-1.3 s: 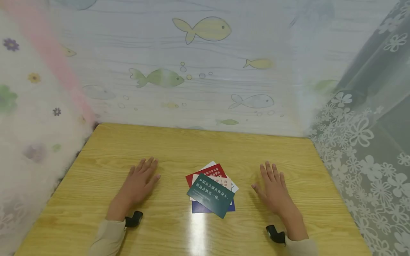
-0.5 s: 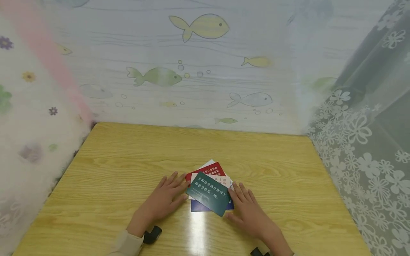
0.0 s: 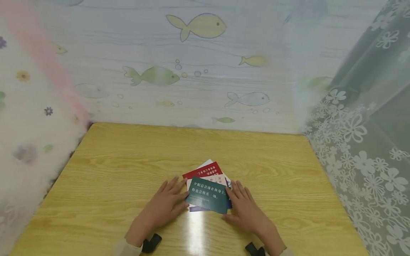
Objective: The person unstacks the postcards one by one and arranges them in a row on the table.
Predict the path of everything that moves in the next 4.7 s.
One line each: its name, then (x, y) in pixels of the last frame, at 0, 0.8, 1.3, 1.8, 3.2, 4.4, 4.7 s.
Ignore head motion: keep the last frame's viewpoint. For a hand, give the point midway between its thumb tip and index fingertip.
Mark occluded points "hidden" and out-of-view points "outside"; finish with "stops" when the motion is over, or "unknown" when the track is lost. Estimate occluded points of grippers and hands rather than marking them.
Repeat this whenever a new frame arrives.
dark green postcard: (208, 196) (207, 198) (207, 198) (206, 199) (197, 193) (189, 171) (189, 168)
left hand: (187, 199) (188, 194) (188, 194) (188, 194) (176, 193) (168, 171) (168, 168)
right hand: (222, 201) (223, 199) (223, 200) (224, 200) (215, 193) unknown

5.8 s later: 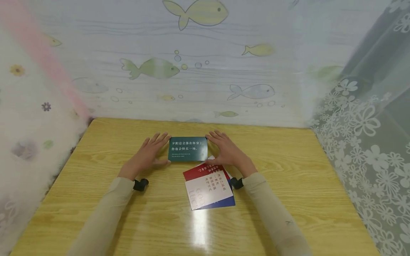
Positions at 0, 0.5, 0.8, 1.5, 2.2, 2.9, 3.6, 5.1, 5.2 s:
dark green postcard: (188, 149) (185, 142) stops
right hand: (204, 148) (200, 141) (198, 138) (198, 138) (197, 137) (209, 161) unknown

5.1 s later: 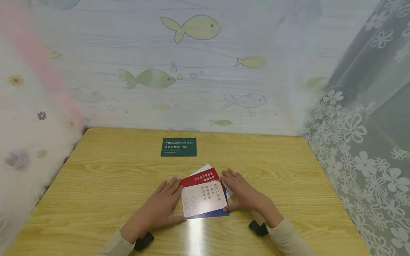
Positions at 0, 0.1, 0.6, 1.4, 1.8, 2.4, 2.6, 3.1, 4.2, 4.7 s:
pale pink postcard: (204, 198) (204, 198) (203, 194) (206, 188) (210, 184) (212, 179) (213, 177) (216, 172) (215, 158) (213, 153)
left hand: (183, 201) (183, 201) (184, 194) (186, 187) (190, 184) (193, 178) (194, 176) (198, 171) (198, 158) (198, 152)
right hand: (218, 194) (219, 193) (218, 191) (224, 189) (228, 186) (229, 180) (229, 179) (231, 174) (229, 160) (227, 153)

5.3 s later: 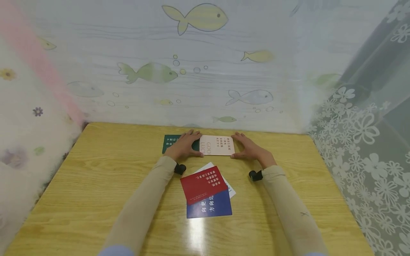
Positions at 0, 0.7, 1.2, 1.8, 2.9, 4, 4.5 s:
left hand: (202, 145) (200, 144) (200, 144) (201, 144) (200, 161) (189, 191) (186, 193)
right hand: (230, 146) (229, 145) (229, 145) (229, 145) (220, 160) (216, 183) (218, 189)

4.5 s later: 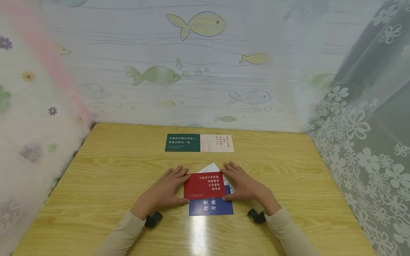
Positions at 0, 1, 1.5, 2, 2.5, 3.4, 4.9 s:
red postcard: (204, 186) (204, 186) (204, 186) (205, 185) (207, 182) (214, 181) (227, 175)
right hand: (219, 184) (220, 185) (220, 185) (221, 184) (224, 183) (231, 183) (243, 175)

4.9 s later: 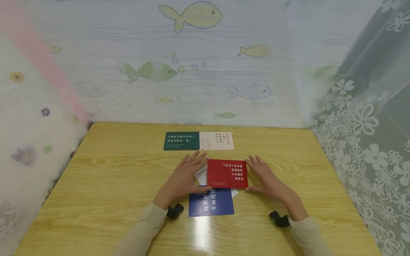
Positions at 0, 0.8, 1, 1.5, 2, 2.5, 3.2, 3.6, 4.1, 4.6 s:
red postcard: (227, 174) (240, 159) (242, 156) (247, 151) (252, 145) (252, 141) stops
left hand: (208, 172) (222, 157) unknown
right hand: (244, 174) (255, 160) (257, 157) (262, 151) (266, 146) (266, 142) (263, 140) stops

